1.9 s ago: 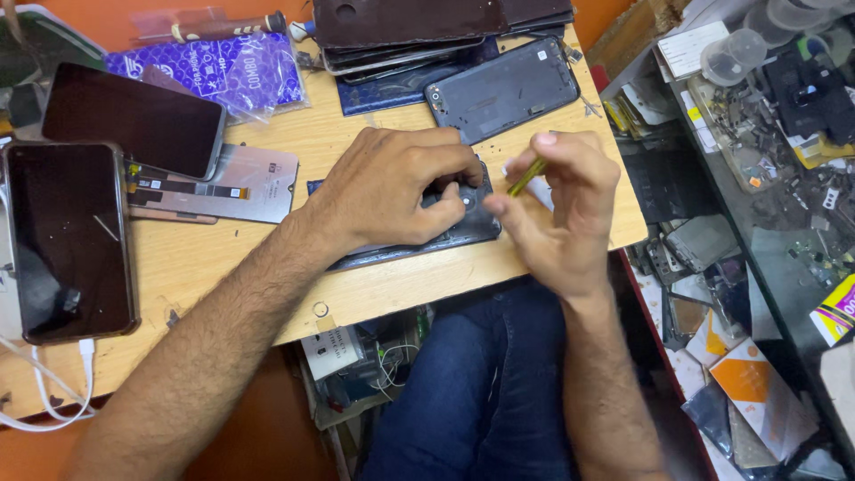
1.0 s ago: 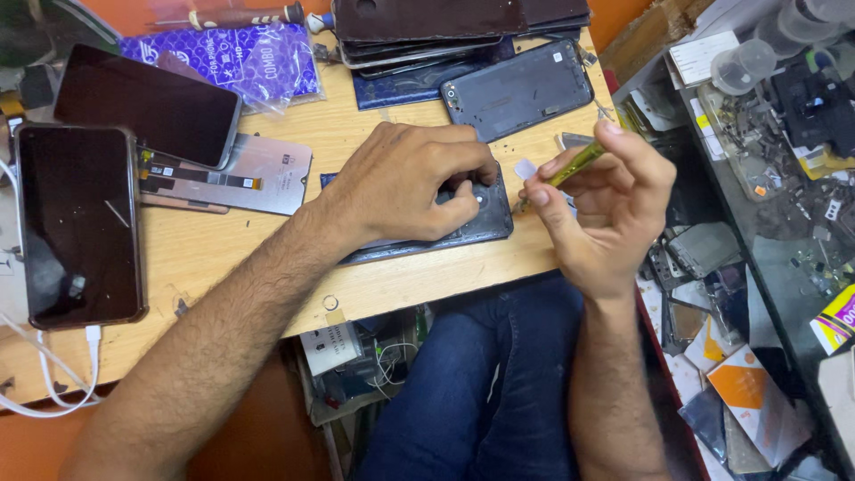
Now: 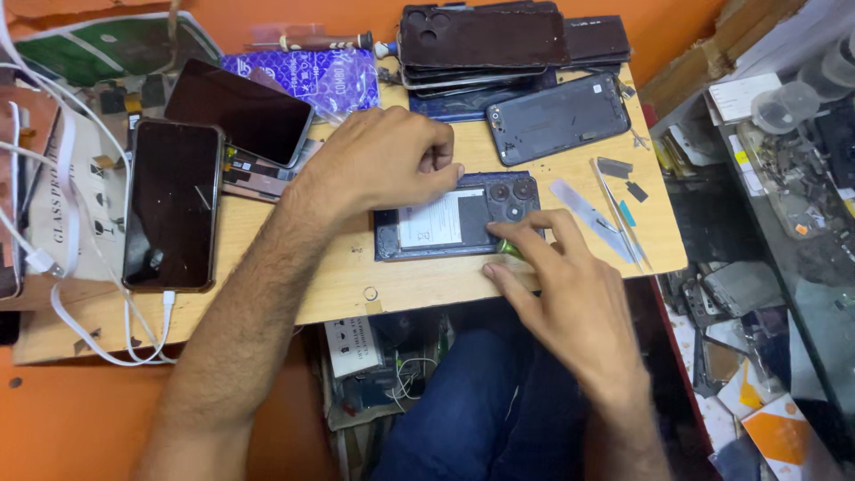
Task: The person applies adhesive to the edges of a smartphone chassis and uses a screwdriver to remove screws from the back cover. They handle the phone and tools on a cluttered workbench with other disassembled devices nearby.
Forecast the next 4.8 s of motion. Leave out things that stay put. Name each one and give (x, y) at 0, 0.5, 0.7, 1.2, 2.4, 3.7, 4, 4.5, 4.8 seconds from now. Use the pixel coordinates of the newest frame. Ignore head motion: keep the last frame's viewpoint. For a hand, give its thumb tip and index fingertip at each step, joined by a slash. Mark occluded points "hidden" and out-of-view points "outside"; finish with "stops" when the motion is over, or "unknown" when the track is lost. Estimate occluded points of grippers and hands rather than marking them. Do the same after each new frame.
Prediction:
yellow-green screwdriver: (509, 249) (456, 296) (430, 282) (612, 133) (585, 156) (564, 178) (575, 177) (563, 173) (569, 169)
open phone with exposed battery: (457, 216) (455, 256) (429, 256) (447, 215) (460, 212) (470, 223) (471, 224) (464, 229) (462, 227)
dark blue work pad: (441, 251) (423, 283) (409, 269) (457, 254) (464, 258) stops
left hand: (450, 170)/(428, 171) (437, 244)/(394, 270) (442, 180)/(423, 179) (449, 270)/(455, 170) (472, 264)/(481, 170) (527, 188)/(513, 173) (524, 175)/(507, 168) (517, 168)/(493, 161) (514, 158)/(496, 160)
right hand: (489, 272)/(496, 233) (393, 322)/(473, 244) (397, 316)/(441, 225) (572, 162)/(563, 107) (552, 181)/(625, 124) (534, 200)/(596, 152) (542, 193)/(601, 150) (544, 189)/(577, 145) (541, 188)/(585, 136)

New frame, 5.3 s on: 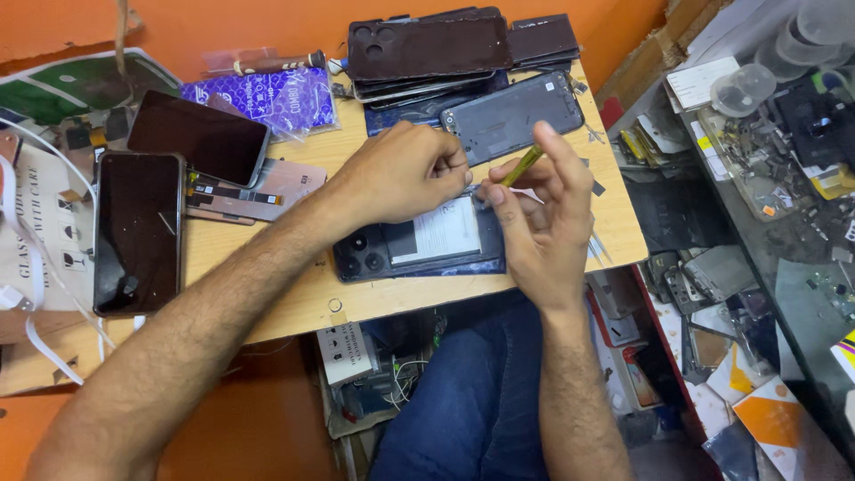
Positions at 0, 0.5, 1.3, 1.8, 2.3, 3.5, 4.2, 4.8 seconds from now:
yellow-green screwdriver: (520, 168) (526, 201) (561, 214) (560, 221) (685, 209) (533, 231) (565, 179) (517, 140)
open phone with exposed battery: (419, 237) (426, 243) (435, 226) (442, 232) (543, 214) (415, 227) (420, 226) (415, 220)
dark blue work pad: (427, 270) (427, 270) (427, 270) (427, 270) (440, 229) (438, 262) (440, 250) (440, 250)
left hand: (464, 175)/(455, 178) (473, 175)/(461, 174) (371, 130)/(368, 126) (446, 224)/(440, 192) (439, 254)/(412, 146) (429, 271)/(436, 192) (437, 270)/(440, 185) (438, 264)/(438, 165)
right hand: (494, 190)/(543, 137) (494, 201)/(504, 177) (501, 218)/(518, 192) (502, 223)/(518, 198) (624, 204)/(636, 187) (491, 246)/(496, 216) (558, 178)/(613, 131) (500, 151)/(554, 109)

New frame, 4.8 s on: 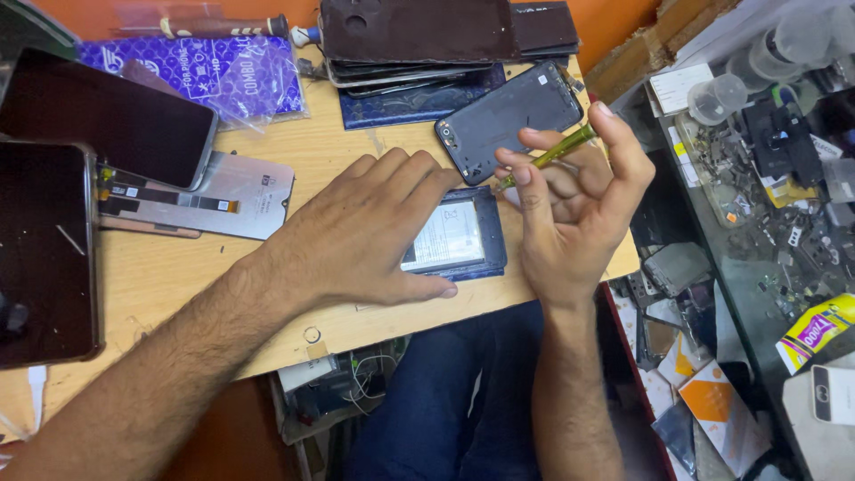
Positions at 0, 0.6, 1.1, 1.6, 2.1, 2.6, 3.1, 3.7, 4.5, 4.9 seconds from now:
yellow-green screwdriver: (548, 156) (554, 169) (540, 171) (514, 191) (518, 190) (571, 177) (549, 172) (595, 169) (554, 175) (517, 190)
open phone with exposed battery: (414, 238) (417, 236) (417, 237) (416, 239) (416, 241) (417, 242) (423, 243) (426, 247) (431, 245) (421, 246)
left hand: (445, 292)/(446, 176) (448, 289)/(448, 185) (451, 287)/(448, 185) (447, 288)/(446, 184) (450, 292)/(446, 183) (464, 264)/(465, 185) (478, 229)/(479, 209) (488, 217)/(482, 211) (429, 207)/(423, 179) (452, 231)/(455, 190)
right hand: (524, 166)/(598, 125) (529, 175)/(605, 134) (512, 186)/(576, 142) (516, 195)/(543, 152) (519, 197)/(553, 150) (529, 188)/(621, 142) (516, 191)/(588, 140) (561, 179)/(651, 135) (522, 192)/(591, 139) (517, 199)/(558, 145)

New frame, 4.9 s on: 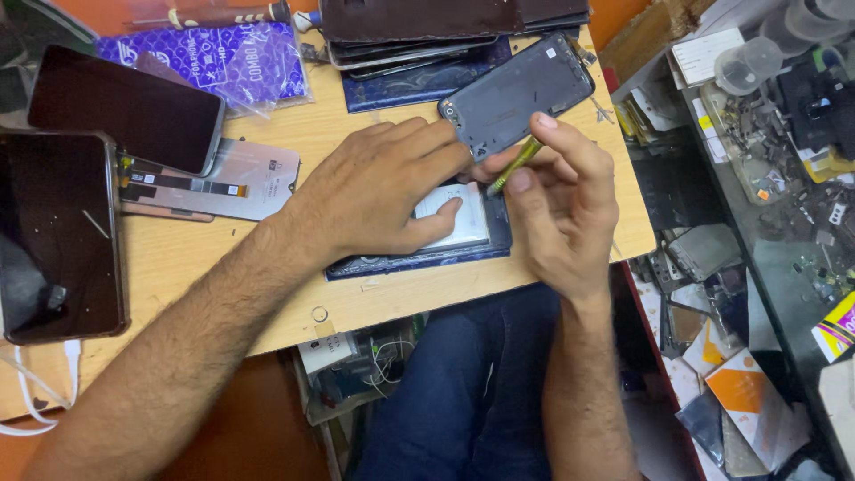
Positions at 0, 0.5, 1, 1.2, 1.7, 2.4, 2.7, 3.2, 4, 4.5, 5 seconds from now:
yellow-green screwdriver: (514, 164) (553, 154) (540, 147) (543, 147) (580, 144) (533, 171) (533, 164) (529, 151) (513, 159) (571, 145) (560, 186)
left hand: (451, 209)/(452, 167) (448, 213)/(451, 172) (449, 210)/(455, 173) (451, 212)/(454, 174) (493, 205)/(476, 183) (488, 176)/(483, 158) (483, 189)/(477, 167) (443, 187)/(421, 167) (442, 194)/(423, 172) (483, 205)/(476, 188) (488, 145)/(480, 132)
right hand: (515, 174)/(555, 115) (517, 165)/(602, 108) (514, 165)/(586, 107) (511, 166)/(583, 106) (546, 155)/(652, 107) (517, 191)/(573, 139) (524, 172)/(571, 126) (537, 150)/(553, 112) (517, 165)/(529, 118) (547, 152)/(642, 99) (535, 200)/(604, 154)

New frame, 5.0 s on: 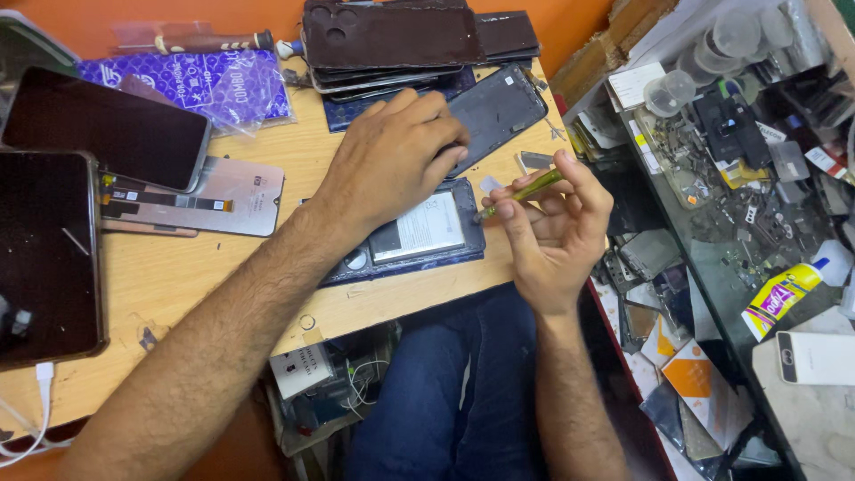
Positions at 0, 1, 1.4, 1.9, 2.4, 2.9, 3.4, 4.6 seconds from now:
yellow-green screwdriver: (528, 190) (496, 195) (493, 201) (494, 204) (545, 178) (544, 212) (517, 226) (502, 230)
left hand: (464, 157)/(456, 146) (459, 192)/(449, 174) (457, 191)/(449, 172) (452, 191)/(446, 173) (450, 204)/(457, 187) (464, 160)/(457, 149) (467, 200)/(456, 176) (443, 208)/(421, 178)
right hand: (507, 203)/(562, 161) (495, 204)/(522, 164) (509, 191)/(510, 160) (509, 191)/(512, 159) (515, 191)/(593, 139) (523, 219)/(604, 181) (497, 246)/(551, 207) (510, 235)/(539, 203)

